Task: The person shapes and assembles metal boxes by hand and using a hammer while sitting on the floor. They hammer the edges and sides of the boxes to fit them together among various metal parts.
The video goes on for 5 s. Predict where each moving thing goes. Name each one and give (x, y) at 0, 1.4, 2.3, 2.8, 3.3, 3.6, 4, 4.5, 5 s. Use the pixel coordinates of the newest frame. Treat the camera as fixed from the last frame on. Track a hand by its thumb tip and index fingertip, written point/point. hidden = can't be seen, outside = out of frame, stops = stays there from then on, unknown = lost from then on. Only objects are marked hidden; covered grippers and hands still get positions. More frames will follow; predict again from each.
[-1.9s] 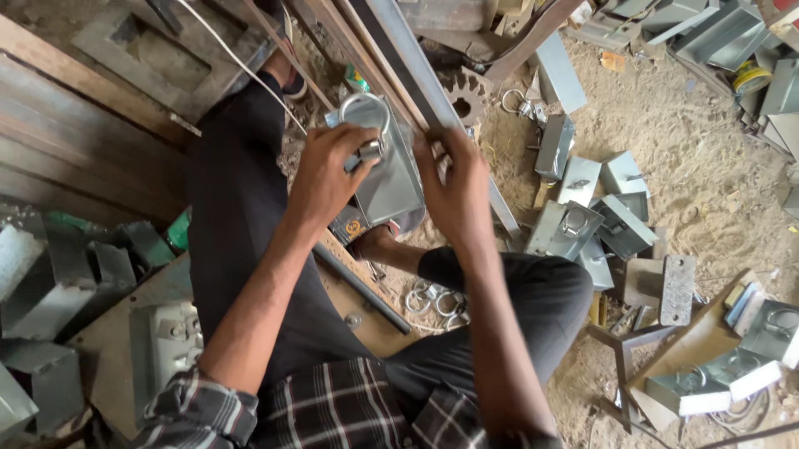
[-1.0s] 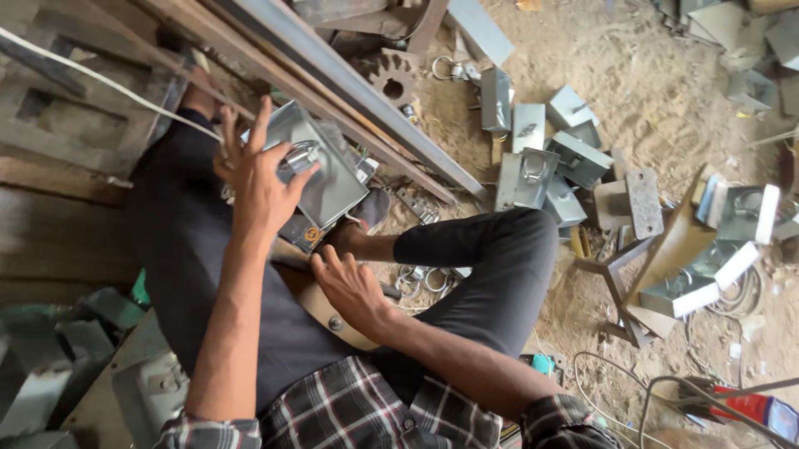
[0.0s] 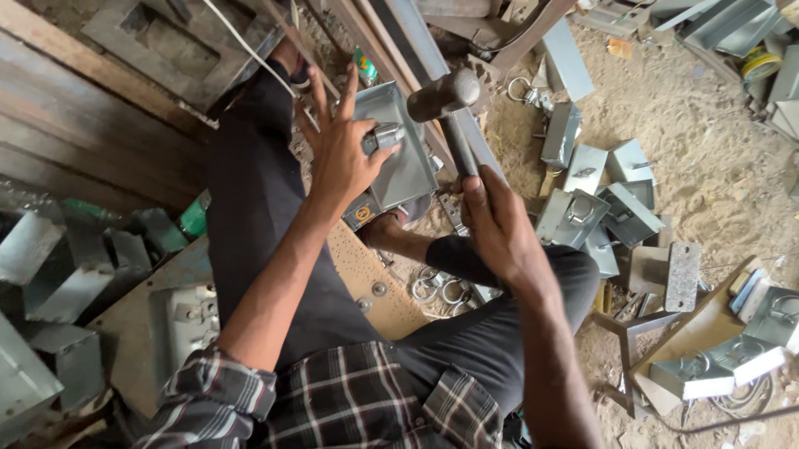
metal-handled hammer: (456, 135) (403, 171) (447, 151) (404, 171) (466, 133) (413, 160) (401, 162) (432, 133) (507, 137)
right hand: (473, 183)/(459, 201) (437, 193)/(433, 197) (476, 200)/(457, 215) (441, 203)/(442, 203) (484, 194)/(476, 186) (460, 200)/(451, 201) (431, 207)/(438, 186) (474, 193)/(461, 194) (506, 201)/(491, 211)

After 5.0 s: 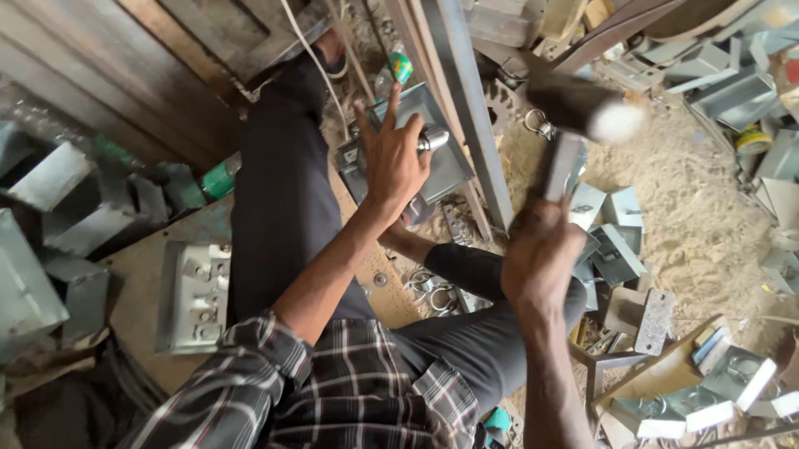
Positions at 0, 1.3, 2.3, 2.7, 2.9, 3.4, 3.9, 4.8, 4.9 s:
open sheet-metal box with ring latch: (424, 145) (425, 134) (453, 138) (460, 137) (451, 143) (450, 134) (450, 137) stops
metal-handled hammer: (566, 152) (468, 163) (477, 181) (484, 177) (502, 181) (572, 190) (547, 137) (474, 159) (479, 138)
left hand: (430, 149)/(419, 129) (406, 158)/(393, 112) (460, 190)/(425, 114) (466, 181)/(433, 110) (441, 191)/(424, 118) (442, 184)/(413, 114) stops
right hand: (534, 215)/(516, 222) (481, 200)/(481, 211) (476, 204)/(478, 196) (480, 202)/(479, 202) (499, 199)/(491, 203) (561, 218)/(542, 193) (554, 187)/(527, 192) (495, 179)/(492, 182) (489, 177)/(484, 193)

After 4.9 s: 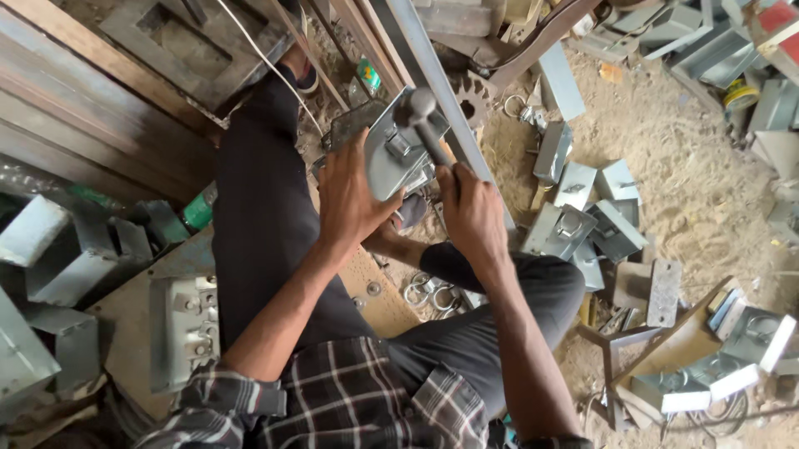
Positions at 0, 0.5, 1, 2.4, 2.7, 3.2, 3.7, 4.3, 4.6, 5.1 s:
open sheet-metal box with ring latch: (399, 146) (404, 147) (399, 146) (404, 140) (415, 144) (417, 149) (412, 146) (415, 149) stops
metal-handled hammer: (429, 137) (418, 151) (434, 150) (438, 161) (461, 190) (451, 181) (430, 212) (410, 228) stops
left hand: (404, 193)/(361, 125) (403, 193)/(368, 127) (402, 193)/(361, 127) (406, 187)/(368, 124) (415, 187)/(378, 124) (415, 194)/(380, 130) (416, 193)/(375, 130) (416, 191)/(380, 131) (419, 191)/(385, 133) (420, 194)/(389, 134)
right hand: (444, 174)/(445, 189) (437, 173)/(441, 166) (442, 175)/(447, 183) (449, 194)/(451, 199) (462, 209)/(449, 216) (451, 202)/(440, 216) (427, 217)/(425, 232) (417, 243)/(419, 250) stops

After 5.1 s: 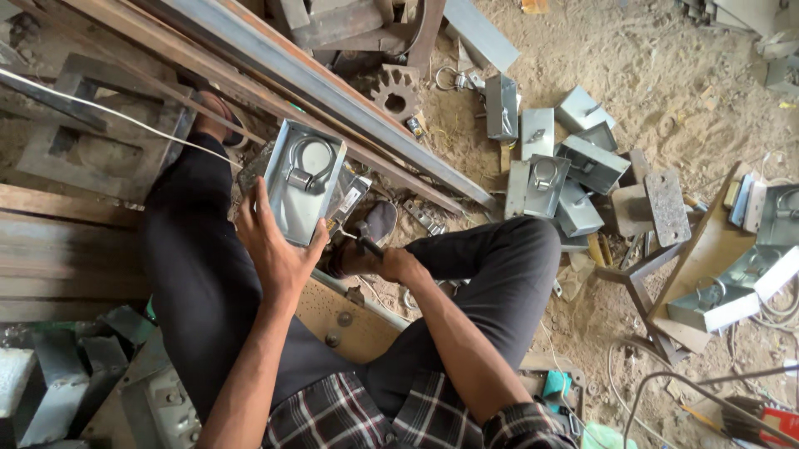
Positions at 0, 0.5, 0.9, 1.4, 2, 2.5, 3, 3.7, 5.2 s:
open sheet-metal box with ring latch: (302, 182) (302, 179) (300, 182) (301, 183) (301, 183) (290, 178) (280, 192) (275, 194) (291, 194)
metal-handled hammer: (368, 244) (370, 246) (370, 247) (370, 248) (370, 249) (372, 231) (396, 140) (323, 192) (392, 235)
left hand: (322, 222)/(260, 180) (324, 219)/(259, 178) (324, 219)/(258, 180) (323, 221)/(259, 180) (323, 221)/(258, 181) (318, 216)/(243, 185) (322, 225)/(238, 203) (318, 225)/(234, 202) (318, 226)/(257, 197)
right hand: (372, 261)/(386, 264) (372, 261)/(385, 265) (372, 259)/(384, 262) (373, 259)/(385, 268) (375, 262)/(383, 266) (379, 250)/(384, 255) (392, 193)/(388, 207) (333, 222)/(343, 226) (393, 247)/(392, 234)

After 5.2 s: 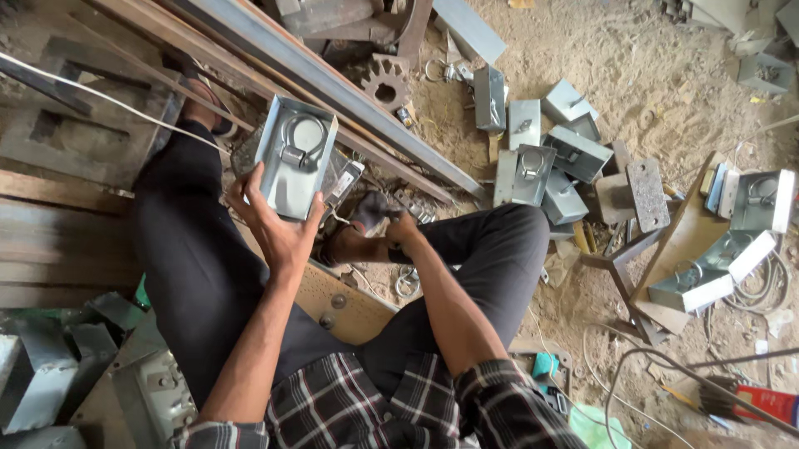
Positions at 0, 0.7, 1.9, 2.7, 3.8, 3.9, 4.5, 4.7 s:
open sheet-metal box with ring latch: (293, 157) (298, 156) (472, 112) (548, 176) stops
left hand: (319, 194)/(259, 163) (322, 192)/(252, 162) (359, 211)/(331, 159) (294, 150)/(291, 147) (159, 67)/(183, 75) (151, 85)/(187, 82) (249, 181)/(238, 173) (267, 180)/(225, 155)
right hand: (389, 227)/(388, 215) (372, 221)/(384, 227) (480, 149)/(472, 145) (367, 166)/(360, 166) outside (226, 400)/(227, 407) (320, 215)/(332, 157) (330, 213)/(335, 156)

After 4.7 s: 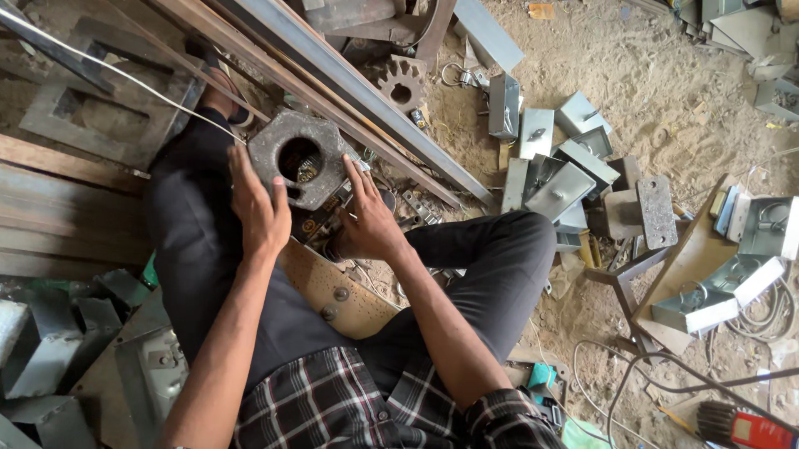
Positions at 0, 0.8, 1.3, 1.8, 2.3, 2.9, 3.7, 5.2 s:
left hand: (281, 177)/(243, 150) (298, 184)/(295, 161) (299, 183)/(295, 160) (305, 185)/(298, 170) (306, 186)/(300, 170) (306, 186)/(299, 170) (305, 184)/(299, 170) (316, 182)/(313, 167)
right hand: (340, 214)/(349, 158) (344, 218)/(347, 157) (341, 216)/(349, 159) (339, 217)/(348, 159) (339, 217)/(350, 159) (341, 216)/(351, 158) (340, 215)/(349, 159) (358, 216)/(361, 156)

